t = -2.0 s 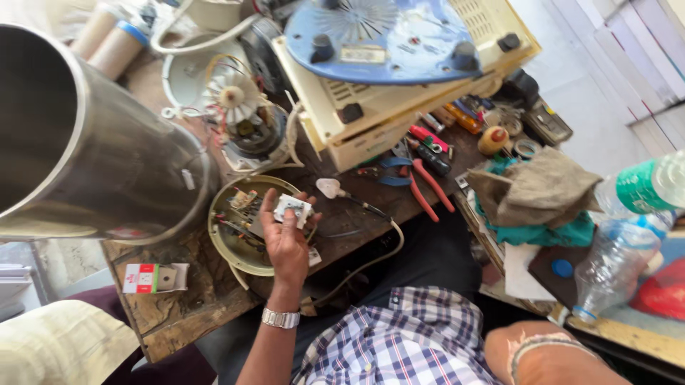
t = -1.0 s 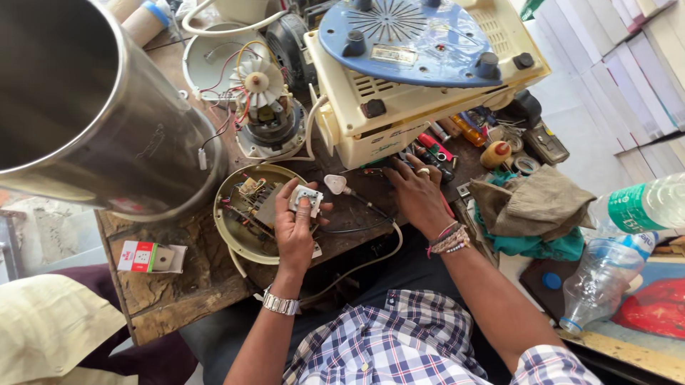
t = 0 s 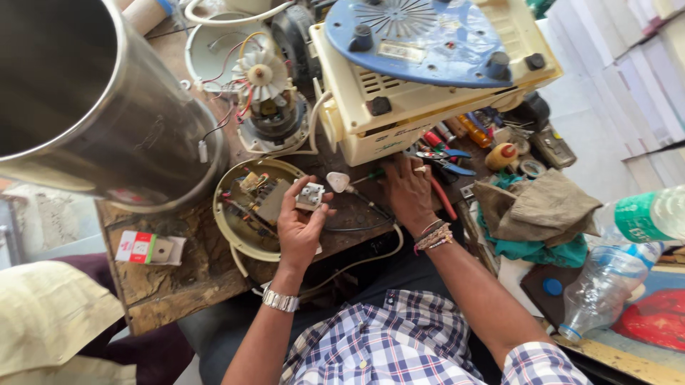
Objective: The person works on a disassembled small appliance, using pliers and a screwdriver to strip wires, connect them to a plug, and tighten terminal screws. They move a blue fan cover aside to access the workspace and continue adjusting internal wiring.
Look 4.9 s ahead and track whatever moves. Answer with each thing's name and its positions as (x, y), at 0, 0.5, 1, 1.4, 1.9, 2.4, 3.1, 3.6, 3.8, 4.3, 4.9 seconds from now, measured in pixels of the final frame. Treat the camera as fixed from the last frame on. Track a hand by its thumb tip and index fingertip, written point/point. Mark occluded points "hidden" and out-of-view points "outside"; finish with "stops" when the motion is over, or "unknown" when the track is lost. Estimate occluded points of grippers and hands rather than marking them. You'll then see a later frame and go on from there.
green-handled screwdriver: (372, 175) (384, 188) (349, 211) (351, 201) (362, 191) (356, 203) (347, 211) (355, 199) (361, 197) (339, 196) (331, 204)
left hand: (323, 206)/(310, 178) (325, 206)/(321, 190) (325, 204)/(321, 186) (328, 202)/(320, 177) (333, 201)/(322, 172) (329, 204)/(326, 185) (326, 206)/(325, 187) (326, 203)/(324, 182) stops
right hand: (382, 181)/(383, 165) (387, 200)/(393, 188) (346, 218)/(351, 206) (347, 206)/(354, 194) (354, 194)/(359, 187) (350, 207)/(356, 195) (339, 219)/(347, 206) (348, 218)/(342, 199) (349, 210)/(341, 188) (335, 206)/(333, 173) (332, 214)/(334, 192)

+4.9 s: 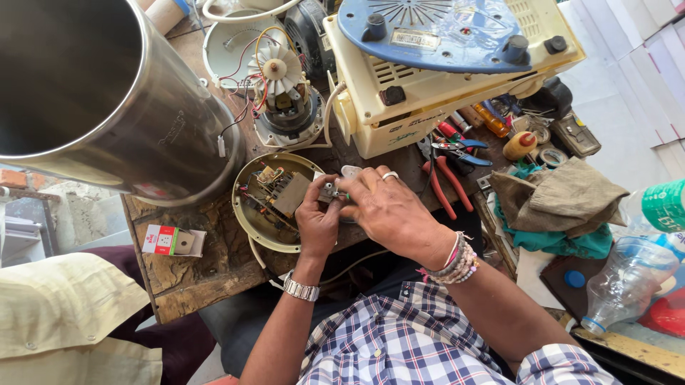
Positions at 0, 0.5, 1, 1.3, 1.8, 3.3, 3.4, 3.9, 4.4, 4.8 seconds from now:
green-handled screwdriver: (346, 197) (353, 192) (360, 187) (360, 187) (357, 188) hidden hidden (355, 182) (348, 187) (355, 186)
right hand: (347, 206)/(348, 185) (353, 201)/(347, 175) (364, 196)/(364, 181) (359, 196)/(362, 182) (352, 187)/(359, 185) (353, 194)/(343, 167) (350, 191)/(351, 165) (349, 191)/(354, 166) (357, 185)/(350, 163) (357, 190)/(339, 166)

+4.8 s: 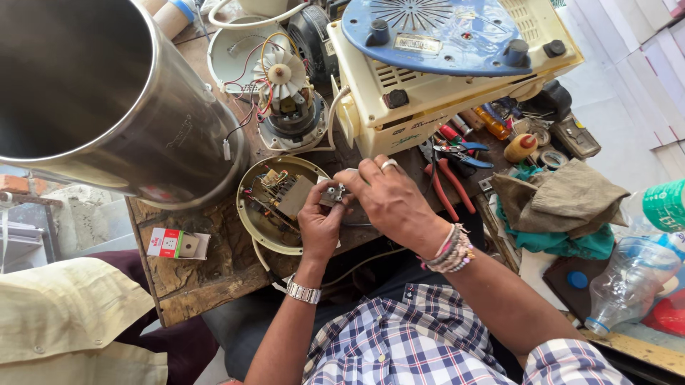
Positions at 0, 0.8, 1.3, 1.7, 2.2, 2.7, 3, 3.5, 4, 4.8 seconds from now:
green-handled screwdriver: (358, 188) (372, 186) (355, 192) (344, 191) (344, 187) hidden hidden hidden (386, 175) (376, 190)
right hand: (360, 193)/(343, 169) (369, 193)/(370, 180) (349, 200)/(354, 186) (344, 202)/(348, 181) (346, 186)/(339, 165) (342, 197)/(325, 175) (345, 190)/(331, 176) (340, 196)/(331, 169) (384, 185)/(377, 172) (355, 192)/(352, 187)

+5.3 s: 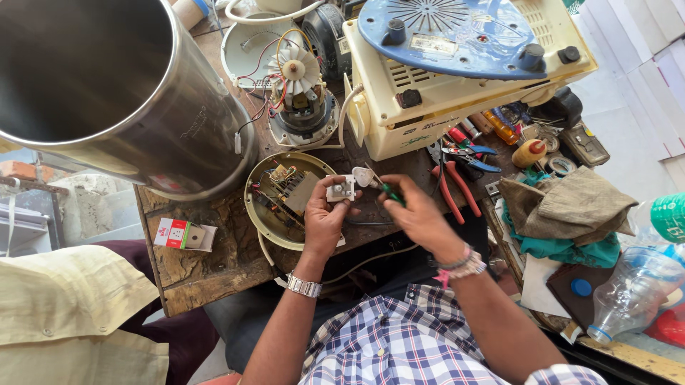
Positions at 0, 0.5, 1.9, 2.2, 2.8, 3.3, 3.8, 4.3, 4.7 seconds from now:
white electrical socket with metal terminals: (341, 189) (341, 190) (343, 190) (342, 191) (343, 185) (346, 188) (355, 255) (324, 269) (335, 258)
green-handled screwdriver: (387, 190) (386, 203) (376, 195) (376, 187) (408, 186) (384, 192) (379, 247) (346, 237) (355, 227)
left hand: (348, 198)/(345, 178) (346, 198)/(346, 182) (349, 198)/(348, 180) (349, 199)/(347, 180) (351, 194)/(343, 176) (344, 200)/(336, 177) (353, 263)/(352, 243) (323, 275)/(319, 260) (332, 263)/(331, 251)
right hand: (385, 202)/(381, 180) (383, 210)/(388, 195) (375, 204)/(376, 188) (374, 197)/(377, 183) (390, 193)/(397, 186) (359, 207)/(361, 174) (365, 268)/(356, 245) (334, 248)/(347, 230) (345, 243)/(350, 227)

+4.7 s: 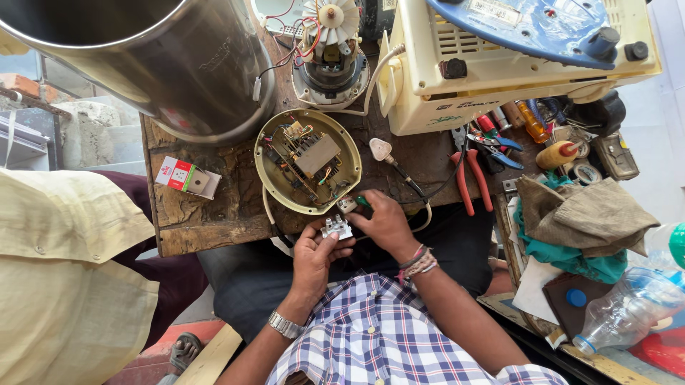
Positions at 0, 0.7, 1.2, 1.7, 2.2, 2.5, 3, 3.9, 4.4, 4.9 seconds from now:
white electrical socket with metal terminals: (336, 228) (347, 218) (370, 212) (374, 210) (359, 204) (365, 201) (365, 205) (382, 180) (389, 184) (389, 184)
green-handled screwdriver: (362, 200) (379, 221) (395, 218) (394, 214) (372, 199) (378, 202) (372, 203) (397, 180) (422, 155) (420, 156)
left hand: (333, 232)/(333, 220) (338, 226)/(341, 212) (347, 229)/(340, 210) (345, 206)/(345, 200) (341, 207)/(339, 205) (341, 209)/(340, 204) (339, 209)/(340, 205) (335, 217)/(338, 204) (335, 225)/(338, 214) (335, 215)/(339, 213)
right hand: (349, 215)/(357, 200) (357, 231)/(355, 208) (374, 218)/(376, 202) (374, 217)/(381, 200) (356, 221)/(362, 184) (360, 218)/(371, 182) (362, 228)/(362, 186) (380, 200)/(393, 166) (428, 168)/(425, 145) (459, 197)/(473, 179)

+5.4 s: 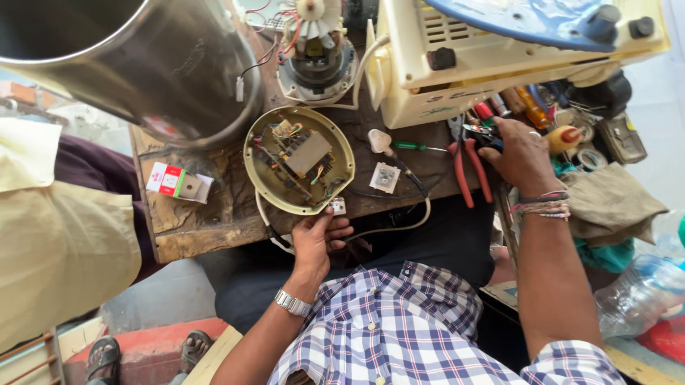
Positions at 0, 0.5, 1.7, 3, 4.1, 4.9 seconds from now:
blue-handled wire cutter: (484, 134) (515, 167) (383, 163) (366, 227) (366, 219) (384, 230)
left hand: (329, 209)/(334, 210) (338, 210)/(343, 212) (344, 206)/(346, 208) (329, 213)/(338, 212) (325, 214)/(333, 223) (328, 219)/(331, 221)
right hand: (482, 150)/(496, 118) (497, 176)/(501, 157) (368, 194)/(366, 164) (365, 224)/(359, 231) (362, 226)/(379, 223) (383, 231)/(385, 234)

